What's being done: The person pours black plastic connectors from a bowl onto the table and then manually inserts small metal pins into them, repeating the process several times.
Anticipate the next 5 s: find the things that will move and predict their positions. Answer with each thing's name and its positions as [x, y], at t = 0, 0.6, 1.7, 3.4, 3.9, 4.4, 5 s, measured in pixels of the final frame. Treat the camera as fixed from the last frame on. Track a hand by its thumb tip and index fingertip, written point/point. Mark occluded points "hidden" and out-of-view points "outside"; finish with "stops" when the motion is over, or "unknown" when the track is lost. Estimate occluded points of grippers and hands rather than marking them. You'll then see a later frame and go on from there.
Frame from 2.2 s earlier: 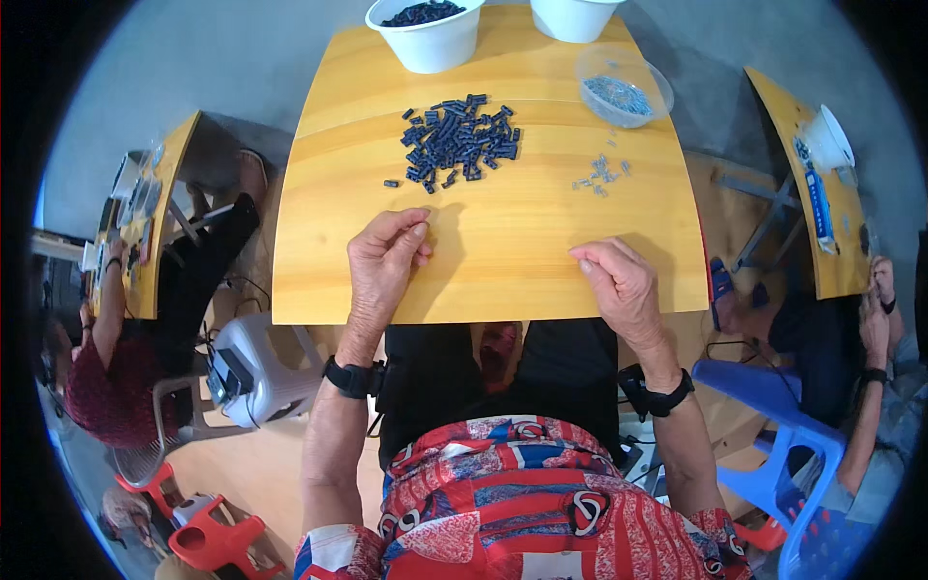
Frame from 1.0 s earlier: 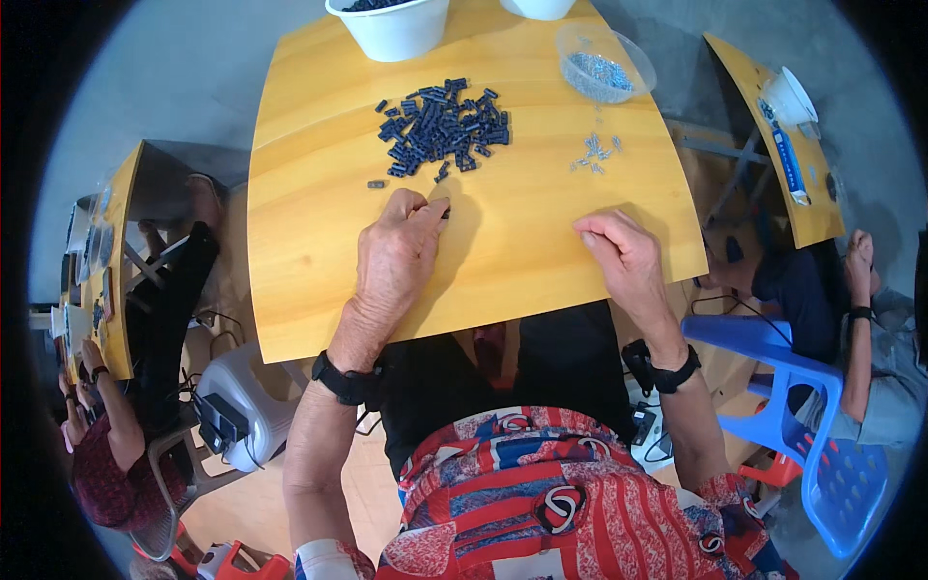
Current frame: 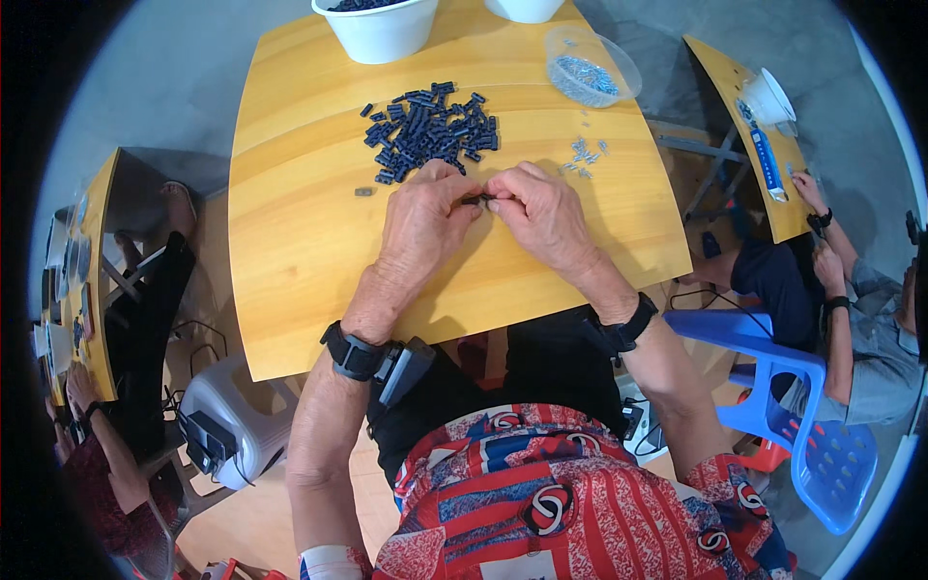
black plastic connector piece: [471, 200] [458, 198] [475, 195] [505, 213] [506, 220] [498, 203] [490, 207]
left hand: [471, 212]/[474, 189] [461, 217]/[460, 191] [466, 199]/[470, 191] [493, 217]/[501, 214] [496, 222]/[502, 223] [486, 205]/[494, 205] [481, 204]/[489, 207]
right hand: [498, 203]/[499, 195] [498, 207]/[499, 193] [564, 183]/[564, 173] [524, 211]/[515, 179] [516, 217]/[505, 183] [510, 202]/[506, 182] [507, 216]/[499, 207]

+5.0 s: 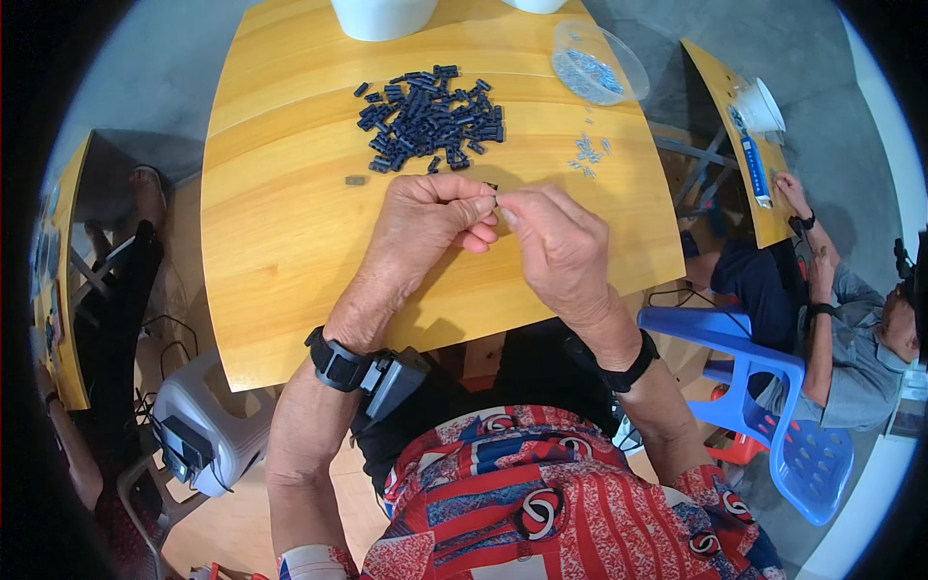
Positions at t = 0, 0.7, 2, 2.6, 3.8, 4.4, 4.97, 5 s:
black plastic connector piece: [494, 204] [416, 125] [487, 196] [480, 194] [475, 188] [485, 201] [489, 191] [488, 191]
left hand: [485, 200]/[493, 203] [403, 131]/[417, 127] [480, 197]/[487, 201] [475, 193]/[484, 198] [468, 188]/[477, 190] [478, 196]/[489, 198] stops
right hand: [516, 216]/[508, 205] [501, 194]/[504, 181] [509, 193]/[505, 186] [497, 193]/[495, 191] [488, 191]/[483, 181] [492, 215]/[497, 188] stops

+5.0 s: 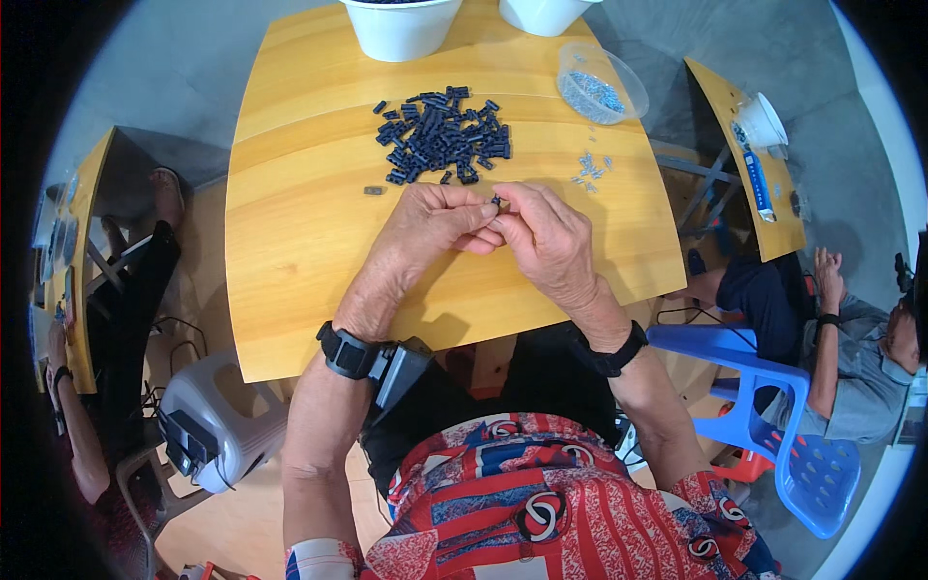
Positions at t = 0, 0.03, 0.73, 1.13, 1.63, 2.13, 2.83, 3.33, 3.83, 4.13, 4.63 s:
black plastic connector piece: [496, 203] [495, 203] [501, 215] [498, 222] [495, 230] [491, 238] [703, 216] hidden hidden hidden hidden
black plastic connector piece: [497, 202] [497, 201] [502, 212] [500, 219] [496, 228] [493, 237] [703, 216] hidden hidden hidden hidden
left hand: [488, 209]/[499, 216] [488, 208]/[498, 215] [496, 221]/[500, 229] [490, 240]/[499, 246] [475, 253]/[490, 252] [479, 243]/[487, 245] [436, 171]/[445, 171] [343, 136]/[346, 129] [434, 185]/[433, 178] [356, 155]/[354, 150] [410, 183]/[400, 174]
right hand: [500, 219]/[505, 195] [499, 219]/[505, 195] [502, 241]/[519, 225] [501, 254]/[524, 246] [476, 269]/[509, 261] [485, 263]/[511, 258] [697, 230]/[699, 209] [686, 223]/[693, 209] [598, 220]/[595, 208] [585, 216]/[582, 206] [583, 215]/[582, 207]

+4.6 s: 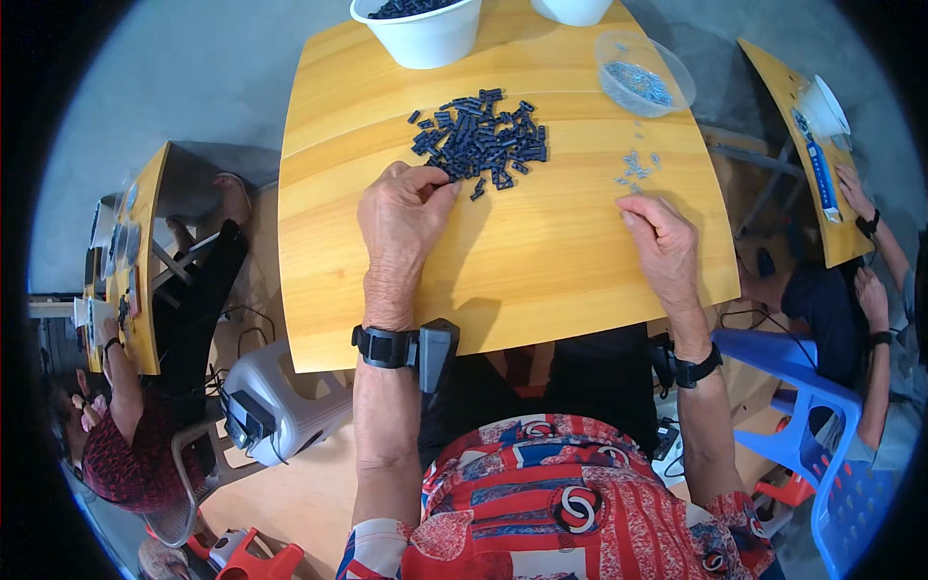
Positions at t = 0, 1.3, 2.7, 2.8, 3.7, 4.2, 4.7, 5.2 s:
black plastic connector piece: hidden [527, 216] [538, 240] [536, 238] [537, 217] [541, 221] stops
small metal pin: hidden hidden [645, 197] [638, 198] [559, 215] [551, 221] [547, 220] [545, 225]
left hand: [448, 190]/[438, 181] [518, 220]/[528, 211] [531, 248]/[534, 242] [529, 243]/[533, 238] [527, 219]/[536, 214] [529, 223]/[537, 221] stops
right hand: [627, 217]/[626, 208] [634, 215]/[633, 206] [651, 200]/[651, 193] [645, 205]/[645, 199] [569, 223]/[553, 210] [561, 223]/[556, 216] [550, 223]/[552, 216] [549, 227]/[552, 223]

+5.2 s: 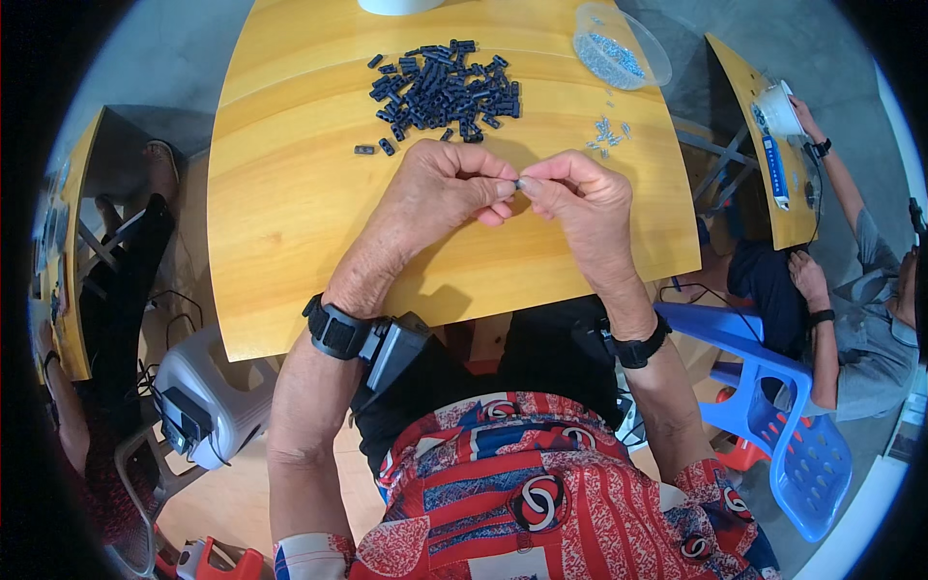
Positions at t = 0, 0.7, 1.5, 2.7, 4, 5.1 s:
black plastic connector piece: [516, 184] [510, 166] [505, 185] [522, 292] [511, 169] [504, 166]
black plastic connector piece: [447, 135] [447, 135] [447, 135] [444, 145] [516, 158] [506, 157]
left hand: [508, 185]/[510, 184] [499, 169]/[506, 171] [498, 181]/[502, 182] [512, 293]/[517, 292] [499, 170]/[508, 171] [492, 166]/[503, 163]
right hand: [524, 185]/[527, 182] [521, 179]/[520, 161] [521, 199]/[518, 188] [450, 150]/[447, 142] [525, 159]/[517, 146] [514, 160]/[507, 149]

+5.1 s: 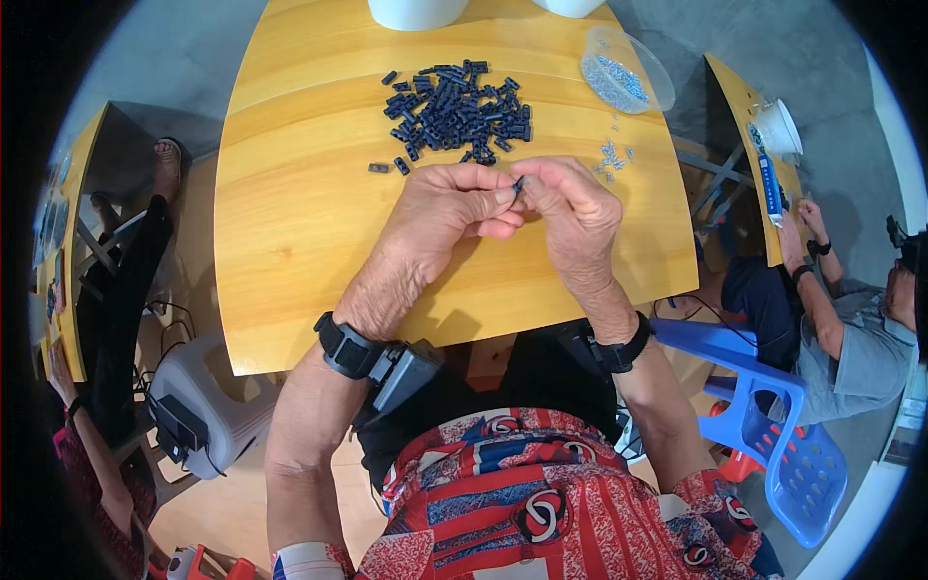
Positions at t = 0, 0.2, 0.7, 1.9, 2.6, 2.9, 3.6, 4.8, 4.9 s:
black plastic connector piece: [515, 190] [515, 186] [517, 180] [519, 192] hidden hidden hidden [718, 197] [702, 200]
black plastic connector piece: [519, 183] [516, 184] [520, 178] [521, 191] hidden hidden hidden [719, 198] [703, 201]
left hand: [504, 190]/[514, 186] [504, 187]/[513, 184] [505, 185]/[511, 185] [513, 199]/[517, 201] [504, 226]/[504, 225] [503, 224]/[506, 222] [498, 224]/[500, 244] [372, 108]/[383, 105] [346, 104]/[348, 95]
right hand: [526, 185]/[519, 174] [523, 187]/[515, 174] [537, 180]/[526, 162] [527, 192]/[522, 193] [508, 245]/[527, 227] [507, 241]/[527, 227] [488, 252]/[527, 240] [714, 210]/[719, 189] [700, 207]/[703, 190]

